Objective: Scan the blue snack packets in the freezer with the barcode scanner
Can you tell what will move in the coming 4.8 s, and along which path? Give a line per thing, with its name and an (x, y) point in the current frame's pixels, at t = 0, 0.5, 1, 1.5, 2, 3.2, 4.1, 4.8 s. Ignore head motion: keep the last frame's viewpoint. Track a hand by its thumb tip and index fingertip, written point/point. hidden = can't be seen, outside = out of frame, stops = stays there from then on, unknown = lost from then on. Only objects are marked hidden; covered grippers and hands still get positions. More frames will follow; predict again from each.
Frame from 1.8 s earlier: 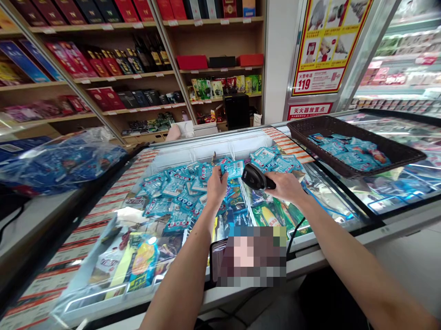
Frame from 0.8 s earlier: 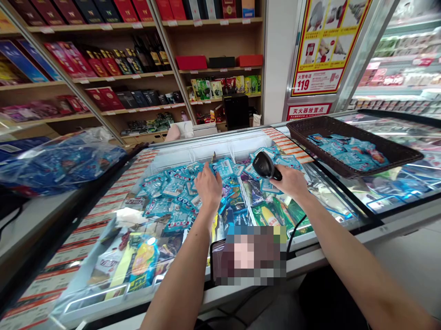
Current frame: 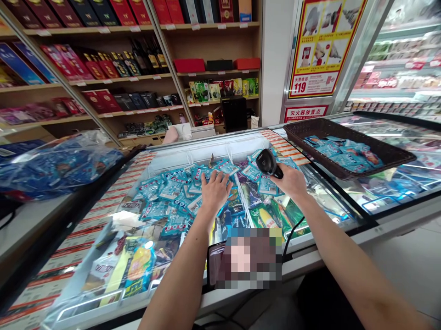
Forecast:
black barcode scanner: (268, 164) (268, 165) (275, 160) (265, 172) (256, 181) (255, 188) (255, 185) (253, 177)
blue snack packet: hidden hidden hidden (247, 170) (233, 167) (235, 169) (236, 168) (232, 168)
left hand: (232, 184)/(232, 175) (229, 184)/(239, 176) (264, 182)/(262, 168) (248, 178)/(241, 166) (232, 173)/(224, 167) stops
right hand: (272, 176)/(276, 167) (272, 176)/(276, 164) (278, 172)/(282, 165) (272, 183)/(272, 173) (265, 194)/(264, 181) (263, 200)/(265, 188) (264, 198)/(266, 186) (260, 190)/(265, 182)

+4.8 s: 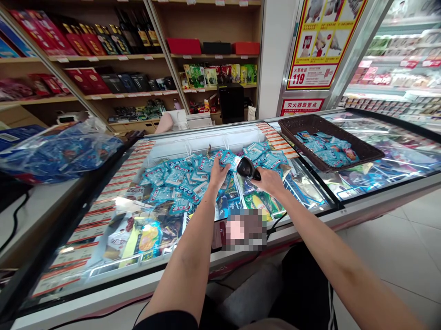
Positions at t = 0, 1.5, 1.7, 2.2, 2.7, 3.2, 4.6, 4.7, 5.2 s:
black barcode scanner: (247, 169) (265, 167) (262, 167) (261, 167) (267, 161) (279, 149) (253, 149) (251, 151) (245, 160)
left hand: (231, 165)/(224, 158) (221, 171)/(224, 165) (224, 168)/(225, 163) (226, 167)/(226, 160) (223, 168)/(222, 165) (262, 166)/(260, 155) (262, 174)/(264, 170) (256, 172)/(259, 168) (230, 169)/(224, 157)
right hand: (252, 180)/(257, 173) (270, 177)/(272, 168) (269, 178)/(270, 168) (269, 177)/(267, 166) (272, 171)/(273, 160) (280, 157)/(284, 155) (256, 159)/(260, 153) (254, 160)/(258, 156) (250, 169)/(252, 164)

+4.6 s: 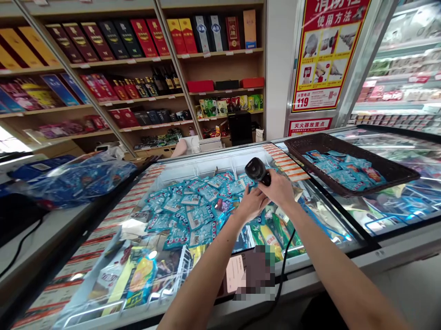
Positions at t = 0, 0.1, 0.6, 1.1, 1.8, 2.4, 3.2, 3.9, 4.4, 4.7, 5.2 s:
black barcode scanner: (258, 171) (255, 175) (250, 184) (247, 188) (241, 194) (242, 193) (248, 188) (248, 187) (244, 193) (242, 194) (240, 192)
blue snack packet: hidden hidden (230, 190) (222, 183) (223, 186) (223, 185) (226, 186) hidden hidden hidden hidden
left hand: (269, 200)/(271, 195) (262, 198)/(266, 193) (234, 193)/(229, 180) (219, 190)/(217, 183) (219, 190)/(218, 182) (217, 189)/(217, 180) (226, 194)/(223, 192) (219, 193)/(212, 188) (217, 192)/(214, 185) stops
right hand: (261, 183)/(266, 176) (259, 185)/(263, 179) (256, 194)/(258, 188) (254, 198)/(255, 190) (251, 203)/(251, 195) (250, 202)/(251, 193) (255, 198)/(257, 188) (255, 197)/(257, 189) (252, 203)/(252, 193) stops

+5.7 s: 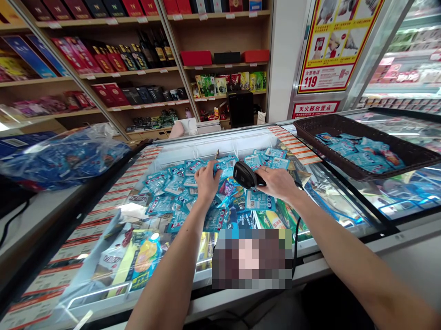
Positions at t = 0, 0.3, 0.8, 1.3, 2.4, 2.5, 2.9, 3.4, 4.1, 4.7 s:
black barcode scanner: (247, 175) (248, 175) (262, 164) (263, 164) (260, 166) (259, 167) (254, 174) (253, 175) (254, 175) (260, 165)
blue snack packet: (225, 169) (226, 168) (233, 163) (233, 163) hidden hidden hidden hidden hidden hidden
blue snack packet: hidden hidden hidden (243, 181) (233, 170) (233, 169) (233, 170) (233, 170) (233, 170) (229, 167)
left hand: (220, 170)/(218, 163) (220, 170)/(218, 163) (235, 177)/(237, 174) (248, 184)/(249, 173) (233, 177)/(227, 167) (230, 175)/(226, 166) (231, 174)/(230, 164) (231, 174)/(231, 163) (231, 174)/(231, 163) (225, 173)/(222, 158)
right hand: (258, 184)/(258, 176) (259, 183)/(259, 175) (269, 175)/(272, 167) (269, 174)/(272, 165) (268, 176)/(270, 168) (268, 177)/(269, 168) (264, 183)/(264, 174) (264, 183)/(264, 175) (264, 183)/(265, 176) (268, 175)/(270, 167)

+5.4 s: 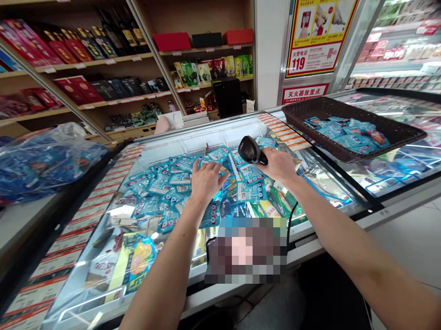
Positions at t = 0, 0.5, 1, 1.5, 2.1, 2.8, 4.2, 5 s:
black barcode scanner: (251, 151) (251, 151) (250, 152) (250, 152) (243, 160) (242, 165) (248, 154) (250, 153)
blue snack packet: hidden hidden (231, 172) (229, 172) (221, 163) (220, 164) (216, 164) (214, 161)
left hand: (225, 174)/(225, 167) (235, 175)/(236, 174) (245, 178)/(235, 171) (242, 181)/(231, 169) (219, 167)/(215, 159) (216, 166)/(213, 159) (213, 169)/(212, 156) (252, 194)/(249, 180)
right hand: (258, 162)/(262, 154) (258, 163)/(261, 154) (258, 163)/(261, 154) (258, 163)/(261, 155) (255, 170)/(255, 160) (253, 175)/(253, 165) (256, 165)/(258, 156) (258, 163)/(261, 155)

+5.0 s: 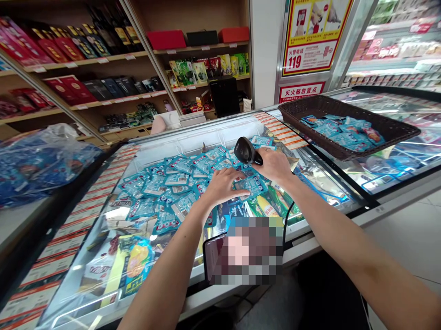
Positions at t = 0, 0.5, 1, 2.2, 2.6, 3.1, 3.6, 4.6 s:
black barcode scanner: (247, 152) (245, 152) (236, 166) (235, 167) (235, 166) (234, 167) (235, 166) (250, 149)
blue snack packet: (246, 186) (221, 165) (211, 157) (213, 159) (211, 158) (211, 159) (210, 158) (217, 155)
left hand: (249, 194)/(246, 180) (221, 165)/(216, 158) (209, 160)/(206, 163) (215, 162)/(205, 159) (215, 162)/(205, 159) (213, 162)/(202, 159) (213, 161)/(202, 158) (232, 170)/(227, 173)
right hand: (254, 163)/(257, 155) (254, 162)/(257, 154) (247, 175)/(248, 167) (246, 175)/(246, 165) (246, 176)/(247, 166) (245, 176)/(246, 167) (246, 176)/(246, 166) (257, 159)/(261, 154)

